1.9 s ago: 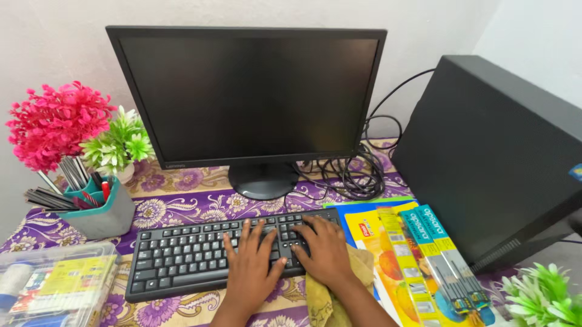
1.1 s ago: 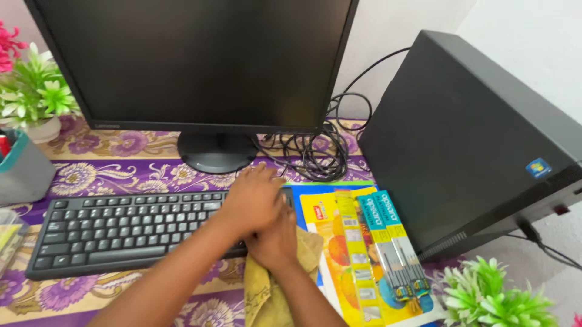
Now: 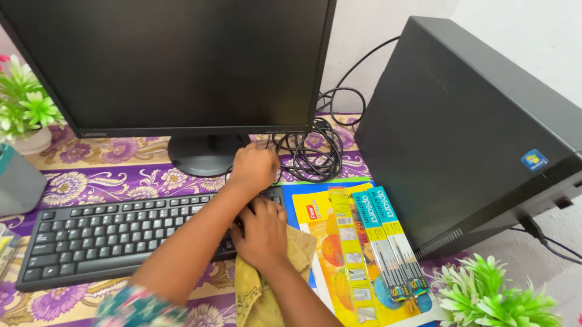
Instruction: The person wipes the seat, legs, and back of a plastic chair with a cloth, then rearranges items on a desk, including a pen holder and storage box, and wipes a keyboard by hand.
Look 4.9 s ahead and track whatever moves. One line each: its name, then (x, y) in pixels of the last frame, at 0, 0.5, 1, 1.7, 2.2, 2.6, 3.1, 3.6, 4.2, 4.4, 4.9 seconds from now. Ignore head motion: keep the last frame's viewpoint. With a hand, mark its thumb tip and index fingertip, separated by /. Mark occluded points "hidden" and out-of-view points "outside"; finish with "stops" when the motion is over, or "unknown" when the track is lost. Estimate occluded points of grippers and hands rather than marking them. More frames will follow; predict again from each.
yellow cleaning cloth: (266, 277) (266, 277) (272, 307) (242, 210) (197, 242) (283, 174) (248, 248) outside outside (125, 325) outside
thin black USB keyboard cable: (273, 163) (232, 201) (208, 229) (216, 220) (204, 237) (233, 209) (216, 214) (213, 225) (198, 223) (195, 221) (197, 217)
left hand: (273, 166)/(274, 166) (194, 248)/(198, 229) (190, 251)/(189, 232) (181, 253)/(183, 246) (176, 256)/(177, 248) (165, 256)/(164, 252) (167, 240)/(169, 232) (164, 252)/(174, 239) (122, 242)/(150, 236) (134, 247)/(161, 239) (172, 262)/(169, 246)
right hand: (233, 227)/(239, 205) (231, 219)/(231, 214) (259, 260)/(257, 244) (251, 191)/(254, 184) (213, 254)/(199, 236) (304, 159)/(298, 144) (310, 219)/(294, 192) (174, 272)/(172, 244) outside/(157, 300) outside outside/(190, 306)

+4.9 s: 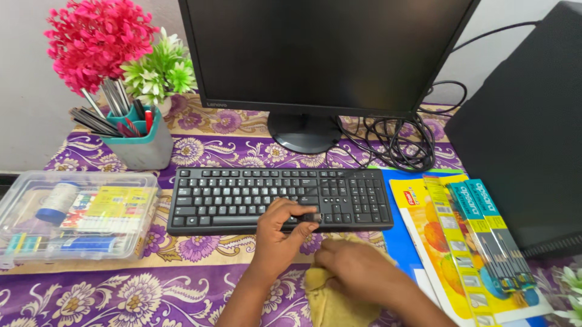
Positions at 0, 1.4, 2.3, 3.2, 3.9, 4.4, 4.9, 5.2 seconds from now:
yellow cleaning cloth: (338, 295) (332, 249) (348, 277) stops
thin black USB keyboard cable: (346, 188) (334, 178) (540, 85) (428, 104) (376, 143) stops
left hand: (318, 226)/(312, 212) (299, 211)/(301, 210) (302, 213)/(312, 201) (317, 218)/(322, 209) (320, 220)/(324, 211) (318, 220)/(322, 212) (314, 219)/(319, 212) (309, 212)/(312, 206)
right hand: (331, 292)/(320, 268) (343, 212)/(337, 205) outside (471, 89)/(490, 80) (395, 233)/(385, 210) (388, 172)/(400, 143) (416, 134)/(426, 132) (458, 134)/(453, 130)

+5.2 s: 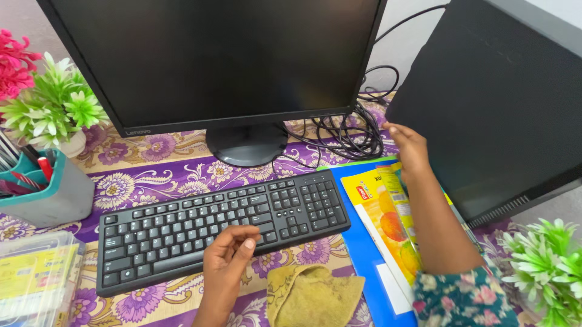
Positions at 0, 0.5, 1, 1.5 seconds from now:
yellow cleaning cloth: (311, 296) (311, 296) (311, 296) (296, 309)
right hand: (390, 130)/(385, 126) (334, 153)/(352, 122) (326, 157)/(327, 138) outside/(298, 290)

